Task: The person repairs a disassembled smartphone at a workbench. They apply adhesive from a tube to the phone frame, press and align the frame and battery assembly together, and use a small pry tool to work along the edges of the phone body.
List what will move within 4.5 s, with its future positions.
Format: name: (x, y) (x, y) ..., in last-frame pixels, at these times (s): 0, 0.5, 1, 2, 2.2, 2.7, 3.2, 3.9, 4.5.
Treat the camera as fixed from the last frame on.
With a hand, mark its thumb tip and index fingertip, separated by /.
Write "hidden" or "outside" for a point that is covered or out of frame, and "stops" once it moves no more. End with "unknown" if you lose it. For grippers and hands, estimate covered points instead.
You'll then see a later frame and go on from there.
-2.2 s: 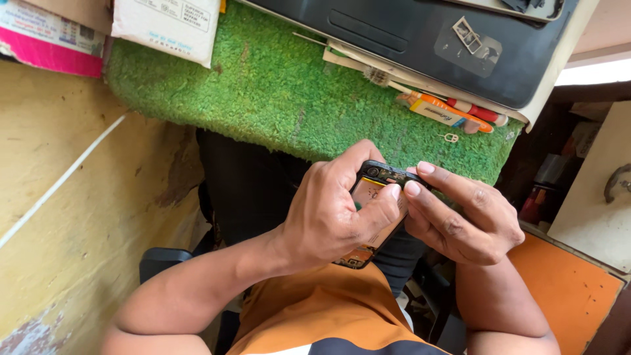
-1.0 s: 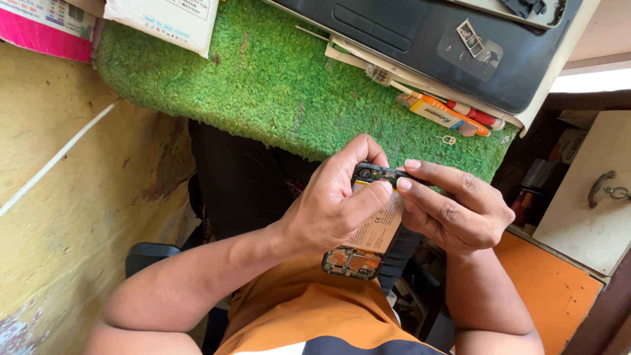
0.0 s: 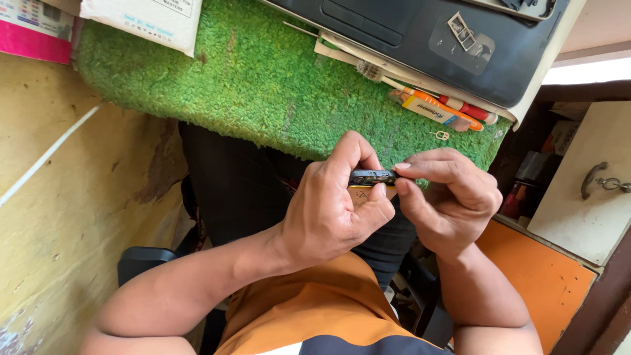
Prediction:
opened smartphone with exposed battery: (371, 189) (373, 187) (376, 187) (375, 197) (374, 199) (374, 201) (371, 203) (364, 205) (362, 206)
left hand: (385, 191)/(368, 167) (386, 190)/(369, 166) (390, 189)/(371, 166) (393, 197)/(375, 176) (392, 199)/(374, 178) (396, 202)/(373, 183) (395, 204)/(372, 182) (389, 204)/(366, 185) (386, 207)/(364, 184)
right hand: (401, 178)/(409, 166) (392, 184)/(406, 176) (398, 184)/(409, 177) (398, 190)/(406, 188) (398, 194)/(405, 191) (398, 197)/(406, 194) (394, 199)/(403, 194) (388, 201)/(398, 196) (391, 218)/(439, 196)

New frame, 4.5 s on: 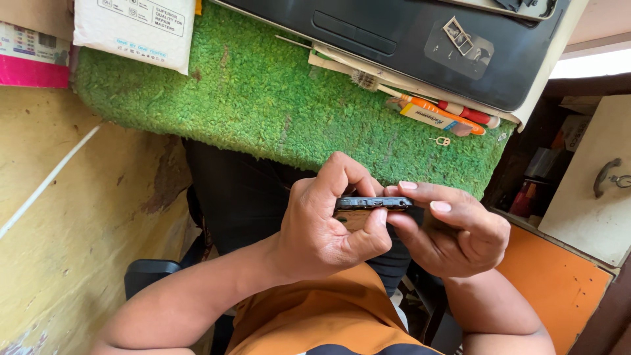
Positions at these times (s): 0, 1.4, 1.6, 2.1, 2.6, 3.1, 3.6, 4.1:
opened smartphone with exposed battery: (363, 212) (368, 196) (384, 184) (381, 196) (384, 198) (373, 208) (367, 209) (368, 211)
left hand: (386, 213)/(364, 191) (380, 201)/(363, 179) (382, 194)/(375, 178) (377, 201)/(377, 184) (376, 211)/(377, 188) (386, 178)/(364, 195) (378, 171)/(353, 193) (382, 180)/(354, 198)
right hand: (394, 223)/(440, 201) (402, 199)/(447, 176) (427, 162)/(467, 145) (418, 163)/(412, 146) (410, 168)/(411, 158) (398, 173)/(395, 161) (408, 175)/(390, 159) (391, 178)/(391, 164)

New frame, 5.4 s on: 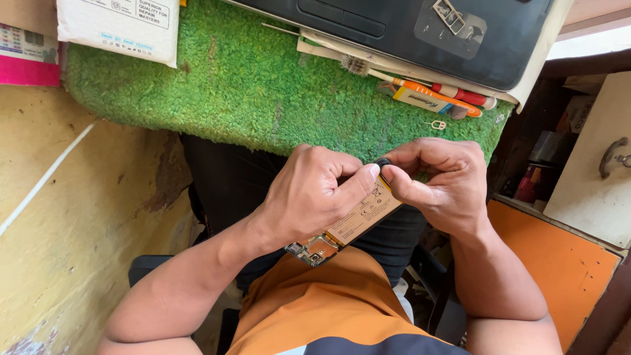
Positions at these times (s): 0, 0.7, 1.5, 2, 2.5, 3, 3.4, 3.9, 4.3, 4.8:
opened smartphone with exposed battery: (353, 214) (346, 208) (350, 141) (344, 126) stops
small black speaker module: hidden hidden hidden hidden hidden (380, 163) (365, 137) (366, 134) (361, 122) (326, 105)
orange and white toothbrush: (410, 86) (410, 86) (410, 86) (410, 86) (410, 86) (410, 86) (410, 86) (409, 92) (425, 92) (402, 134)
left hand: (376, 169)/(354, 192) (367, 156)/(350, 185) (342, 181)/(358, 101) (333, 158)/(359, 92) (334, 154)/(355, 104) (376, 169)/(387, 144) (359, 149)/(367, 128) (357, 150)/(364, 127) (352, 137)/(356, 113) (333, 116)/(323, 99)
right hand: (386, 170)/(390, 166) (397, 161)/(387, 151) (401, 136)/(402, 118) (493, 78)/(494, 79) outside (391, 174)/(395, 176) (432, 109)/(436, 101) (419, 106)/(423, 97) (427, 100)/(447, 91) (399, 140)/(394, 125)

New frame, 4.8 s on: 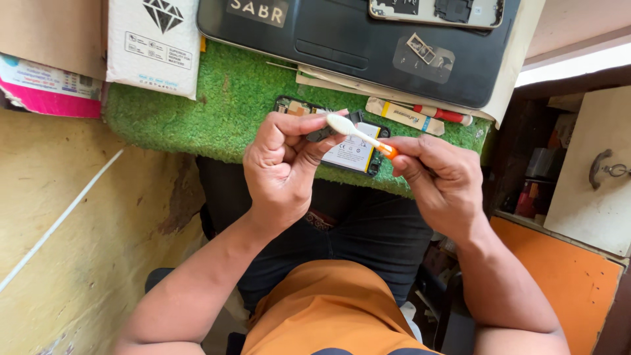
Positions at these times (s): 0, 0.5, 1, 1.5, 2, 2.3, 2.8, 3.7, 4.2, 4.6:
small black speaker module: (323, 130) (315, 123) (318, 122) (318, 124) (345, 136) (348, 146) (372, 158) (379, 152) (382, 146) (381, 143)
orange and white toothbrush: (390, 153) (390, 146) (387, 143) (386, 150) (429, 75) (425, 69) stops
left hand: (329, 139)/(319, 125) (316, 132)/(306, 119) (320, 129)/(312, 119) (323, 131)/(314, 119) (342, 134)/(335, 131) (340, 137)/(349, 121) (364, 164)/(361, 105) (359, 171)/(363, 144) (361, 175)/(373, 164) (367, 176)/(372, 165)
right hand: (391, 159)/(384, 146) (390, 153)/(387, 140) (388, 144)/(388, 131) (395, 149)/(391, 138) (450, 84)/(439, 70) (430, 93)/(436, 69) (367, 186)/(376, 132) (379, 177)/(400, 124) (393, 180)/(409, 149) (391, 169)/(397, 129)

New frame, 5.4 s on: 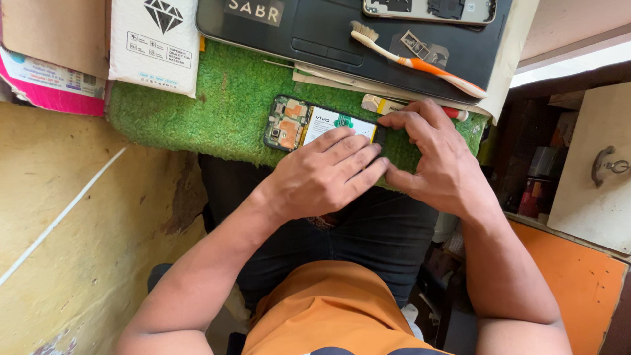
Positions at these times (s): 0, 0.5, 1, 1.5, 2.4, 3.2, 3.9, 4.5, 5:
opened smartphone with exposed battery: (325, 131) (308, 129) (303, 130) (302, 131) (309, 132) (309, 132) (310, 134) (313, 134) (326, 130)
small black speaker module: (380, 140) (363, 156) (349, 166) (346, 168) (353, 174) (354, 173) (362, 167) (365, 163) (380, 138)
left hand: (365, 178)/(383, 157) (346, 172)/(354, 160) (348, 176)/(344, 159) (349, 176)/(339, 161) (347, 179)/(342, 167) (342, 177)/(338, 164) (345, 178)/(341, 165) (339, 181)/(349, 171) (364, 180)/(368, 164)
right hand: (387, 168)/(386, 121) (368, 155)/(375, 140) (361, 152)/(368, 145) (356, 153)/(363, 144) (358, 163)/(357, 161) (360, 167)/(359, 165) (373, 150)/(375, 144) (376, 149)/(384, 133) (386, 159)/(404, 117)

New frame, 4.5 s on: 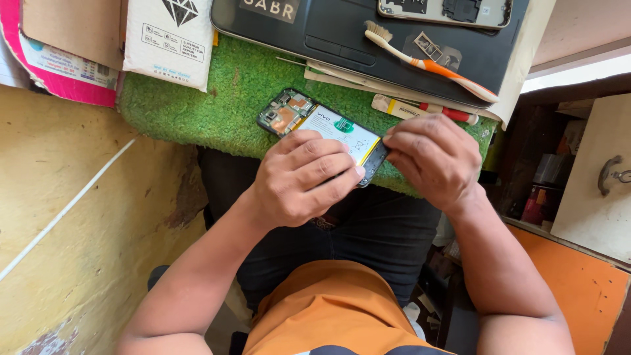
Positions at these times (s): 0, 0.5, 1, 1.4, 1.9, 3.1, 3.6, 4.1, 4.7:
opened smartphone with exposed battery: (323, 132) (337, 128) (343, 133) (341, 134) (329, 141) (343, 173) stops
small black speaker module: (373, 164) (388, 139) (392, 147) (387, 149) (320, 198) (326, 222) stops
flat metal pry tool with label: (406, 109) (406, 109) (406, 109) (406, 109) (406, 109) (410, 121) (405, 118) (403, 120) (399, 122)
left hand: (346, 180)/(357, 170) (371, 180)/(375, 165) (303, 167)/(301, 89) (317, 171)/(311, 94) (293, 92)/(350, 69) (326, 119)/(371, 108) (328, 119)/(372, 108) (323, 117)/(369, 106) (321, 118)/(366, 105)
right hand: (384, 150)/(392, 134) (394, 160)/(413, 119) (377, 171)/(401, 108) (452, 137)/(460, 128) (414, 128)/(421, 111) (399, 136)/(449, 84) (399, 136)/(445, 72) (399, 132)/(439, 75) (400, 131)/(434, 76)

